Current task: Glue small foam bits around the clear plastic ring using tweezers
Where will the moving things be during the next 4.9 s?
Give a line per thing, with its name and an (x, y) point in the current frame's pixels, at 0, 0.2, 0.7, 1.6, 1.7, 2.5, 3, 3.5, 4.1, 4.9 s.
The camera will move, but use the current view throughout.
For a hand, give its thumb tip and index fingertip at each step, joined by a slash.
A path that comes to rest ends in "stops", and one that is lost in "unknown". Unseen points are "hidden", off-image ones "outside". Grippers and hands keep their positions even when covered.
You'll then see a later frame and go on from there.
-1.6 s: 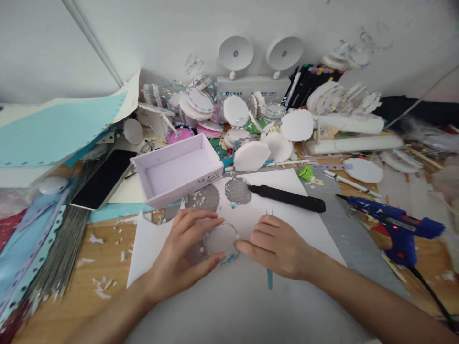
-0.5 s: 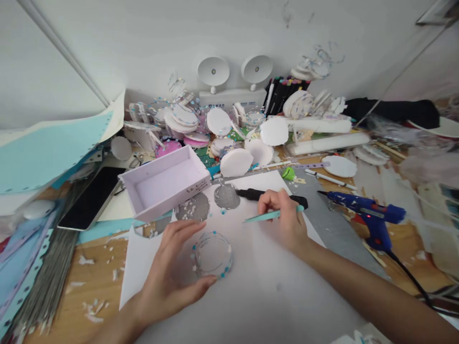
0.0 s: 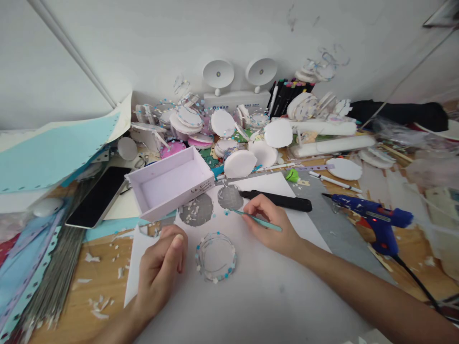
clear plastic ring with blue and white bits: (216, 257) (216, 257) (216, 257) (218, 261) (219, 262) (220, 262) (220, 261) (219, 259) (214, 241) (214, 247)
teal tweezers: (258, 221) (255, 222) (257, 223) (261, 275) (260, 275) (263, 279) (265, 249) (267, 229) (269, 234) (208, 296)
left hand: (176, 240)/(175, 273) (179, 236)/(191, 248) (181, 233)/(186, 225) (212, 263)/(218, 254) (210, 259)/(217, 258) (212, 258)/(219, 258) (214, 267)/(219, 256) (209, 259)/(215, 243) (193, 241)/(195, 228) (207, 264)/(212, 289)
right hand: (246, 218)/(252, 216) (245, 220)/(250, 220) (248, 221)/(253, 222) (247, 270)/(264, 285) (246, 270)/(262, 286) (250, 277)/(265, 288) (253, 246)/(271, 242) (256, 224)/(272, 223) (258, 228)/(276, 233) (273, 296)/(259, 307)

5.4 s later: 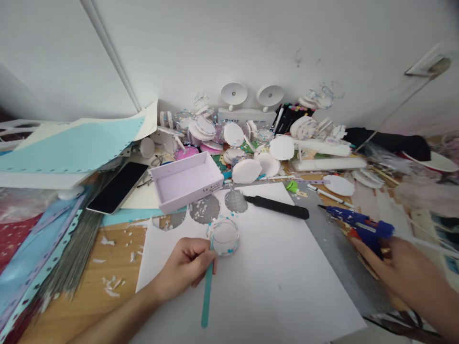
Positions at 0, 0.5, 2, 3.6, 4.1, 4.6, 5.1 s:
clear plastic ring with blue and white bits: (223, 236) (223, 236) (225, 235) (223, 237) (223, 236) (224, 235) (226, 245)
teal tweezers: (209, 283) (208, 282) (212, 295) (211, 289) (216, 282) (283, 230) (275, 228)
blue hot glue gun: hidden hidden (272, 230) (350, 218) stops
left hand: (219, 250)/(212, 276) (219, 252)/(209, 276) (219, 272)/(201, 289) (219, 254)/(215, 284) (212, 241)/(193, 273) (205, 231)/(208, 245) (210, 230)/(205, 250)

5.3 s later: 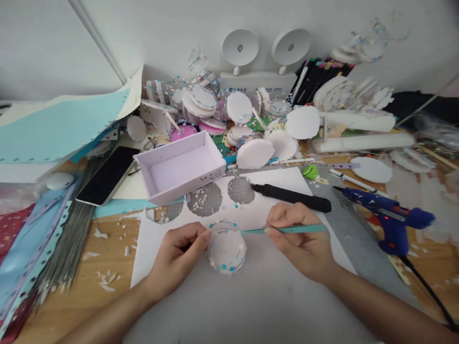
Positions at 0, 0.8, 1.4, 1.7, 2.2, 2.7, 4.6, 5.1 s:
teal tweezers: (285, 229) (278, 224) (274, 221) (273, 219) (273, 223) (280, 206) (270, 218) (271, 218)
left hand: (209, 230)/(201, 253) (209, 232)/(202, 255) (207, 234)/(202, 258) (207, 235)/(200, 260) (207, 236)/(200, 261) (213, 245)/(206, 267) unknown
right hand: (269, 230)/(278, 231) (265, 223)/(273, 227) (267, 220)/(274, 220) (266, 220)/(274, 220) (264, 225)/(271, 225) (274, 205)/(279, 208) (261, 217)/(268, 224) (261, 217)/(265, 223)

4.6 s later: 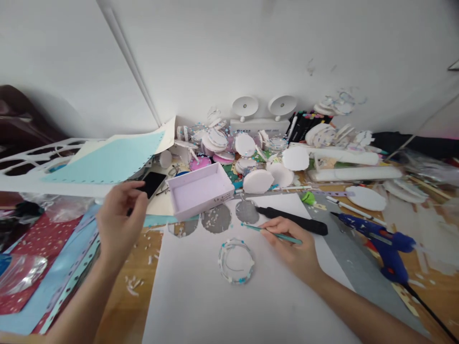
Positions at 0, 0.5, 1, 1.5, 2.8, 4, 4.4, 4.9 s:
smartphone: (146, 189) (145, 191) (137, 204) (137, 215) stops

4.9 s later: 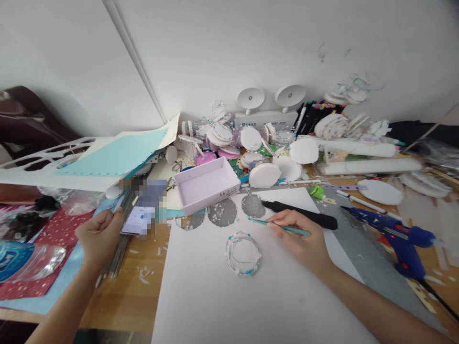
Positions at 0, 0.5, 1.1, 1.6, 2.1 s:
smartphone: (144, 207) (144, 207) (146, 206) (138, 209) (130, 224)
left hand: (122, 211)/(102, 233) (116, 212)/(95, 236) (153, 218)/(132, 204) (146, 225)/(124, 209) (140, 229)/(128, 218)

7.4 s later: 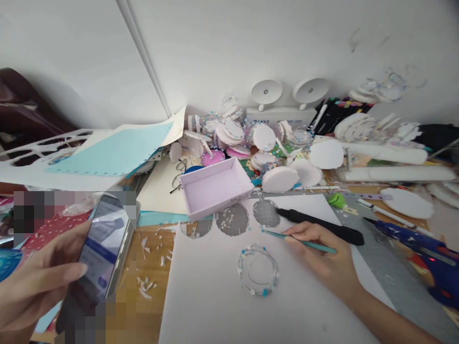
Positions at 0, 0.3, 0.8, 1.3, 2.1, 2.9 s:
teal tweezers: (300, 241) (300, 241) (300, 240) (302, 240) (305, 244) (310, 245)
smartphone: (98, 263) (105, 259) (112, 240) (129, 213) (136, 205) (144, 197)
left hand: (91, 258)/(101, 213) (108, 259)/(118, 210) (116, 219)/(124, 204) (129, 192)/(132, 195) (150, 204)/(130, 182) (157, 191)/(136, 180)
right hand: (289, 240)/(296, 246) (289, 239)/(297, 248) (290, 239)/(297, 247) (291, 238)/(298, 245) (295, 241)/(301, 249) (299, 243)/(306, 249)

